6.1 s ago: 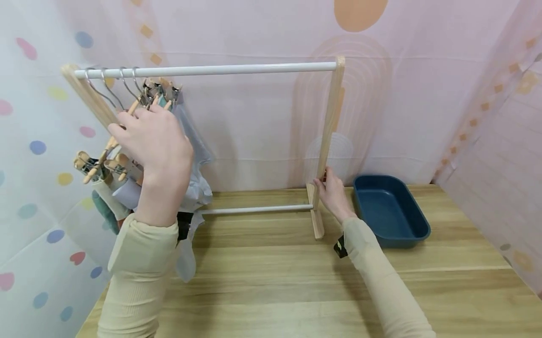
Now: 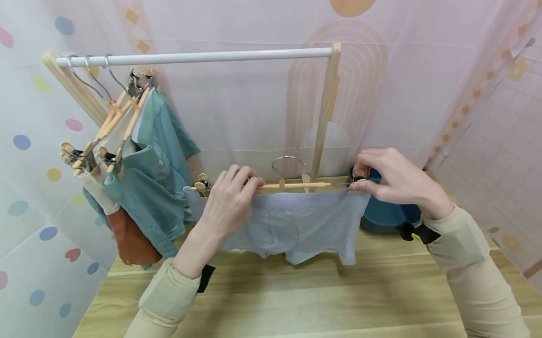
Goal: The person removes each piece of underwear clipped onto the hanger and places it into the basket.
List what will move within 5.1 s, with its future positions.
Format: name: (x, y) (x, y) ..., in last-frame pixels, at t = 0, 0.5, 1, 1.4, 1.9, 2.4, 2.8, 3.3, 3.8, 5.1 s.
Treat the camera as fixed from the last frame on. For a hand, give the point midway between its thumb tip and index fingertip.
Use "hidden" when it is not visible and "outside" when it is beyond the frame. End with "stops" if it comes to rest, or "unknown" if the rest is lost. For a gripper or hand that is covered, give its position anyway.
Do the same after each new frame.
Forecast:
light gray boxer briefs: (279, 223) (283, 229) (247, 254) (249, 255) (250, 255) (252, 255) (252, 254) (248, 252) (247, 246) (249, 246)
wooden clip hanger: (282, 186) (283, 185) (284, 183) (288, 184) (294, 186) (298, 188) (298, 187) (301, 188) (304, 188) (306, 191)
left hand: (249, 183) (250, 183) (252, 183) (257, 183) (262, 185) (265, 186) (266, 187) (256, 186) (228, 187) (213, 189)
right hand: (341, 185) (343, 182) (337, 178) (317, 179) (295, 189) (292, 191) (294, 192) (296, 193) (300, 193) (301, 194)

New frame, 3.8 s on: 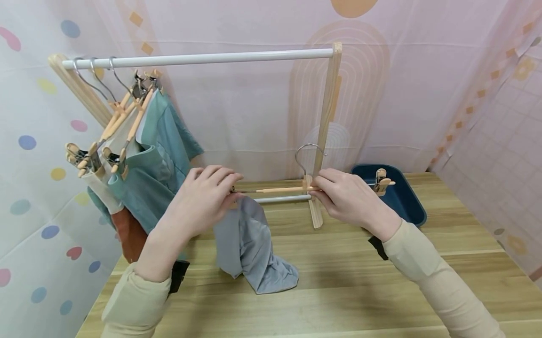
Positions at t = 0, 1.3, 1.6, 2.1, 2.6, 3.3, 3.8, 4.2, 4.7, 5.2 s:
light gray boxer briefs: (248, 246) (250, 245) (248, 246) (252, 263) stops
wooden clip hanger: (305, 189) (307, 191) (306, 191) (308, 189) (306, 189) (300, 184) (275, 178) (260, 168) (256, 145) (254, 102)
left hand: (230, 187) (215, 189) (215, 191) (220, 190) (246, 195) (237, 193) (214, 190) (201, 187) (187, 169) (191, 144)
right hand: (301, 193) (302, 195) (301, 195) (302, 193) (301, 191) (295, 184) (316, 153) (310, 156) (304, 158) (304, 159)

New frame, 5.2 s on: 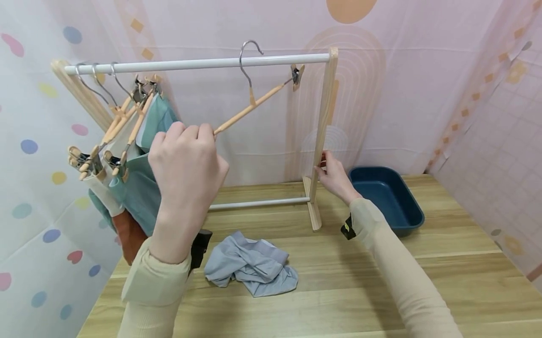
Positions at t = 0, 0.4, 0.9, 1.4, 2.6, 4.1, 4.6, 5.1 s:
light gray boxer briefs: (252, 264) (252, 264) (252, 264) (252, 264) (252, 264) (251, 252) (250, 246) (254, 239)
wooden clip hanger: (253, 106) (273, 98) (281, 105) (286, 109) stops
left hand: (191, 147) (216, 128) (234, 128) (246, 127) (244, 216) (234, 207) (238, 196) (238, 183)
right hand: (303, 161) (303, 161) (303, 161) (303, 162) (302, 163) (296, 195) (272, 230) (264, 237)

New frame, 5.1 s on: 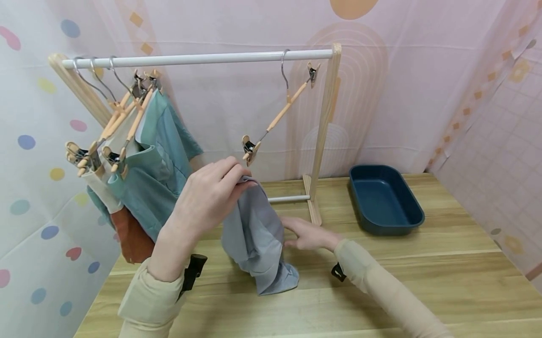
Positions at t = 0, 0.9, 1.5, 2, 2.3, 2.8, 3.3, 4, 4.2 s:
light gray boxer briefs: (256, 238) (255, 237) (261, 239) (283, 231) (299, 224) (320, 209) (356, 193) (384, 170) (391, 164)
left hand: (239, 180) (232, 173) (215, 184) (218, 198) (225, 200) (243, 189) (280, 172) (334, 137) (348, 129)
right hand: (264, 235) (269, 253) (309, 225) (336, 200) (347, 189) (370, 166) (396, 140) (417, 108) (417, 102)

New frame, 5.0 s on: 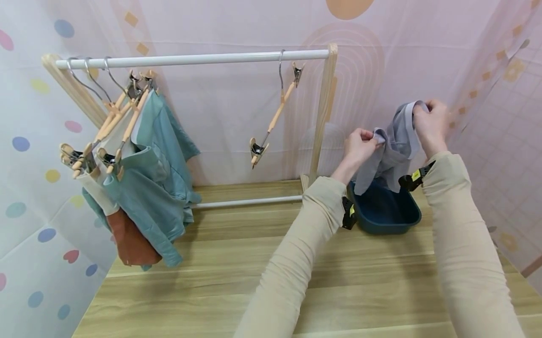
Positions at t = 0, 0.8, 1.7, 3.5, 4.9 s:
light gray boxer briefs: (392, 155) (397, 161) (388, 192) (374, 207) (370, 206)
left hand: (362, 139) (373, 147) (351, 193) (351, 227) (350, 229)
right hand: (402, 108) (404, 121) (400, 160) (375, 215) (380, 228)

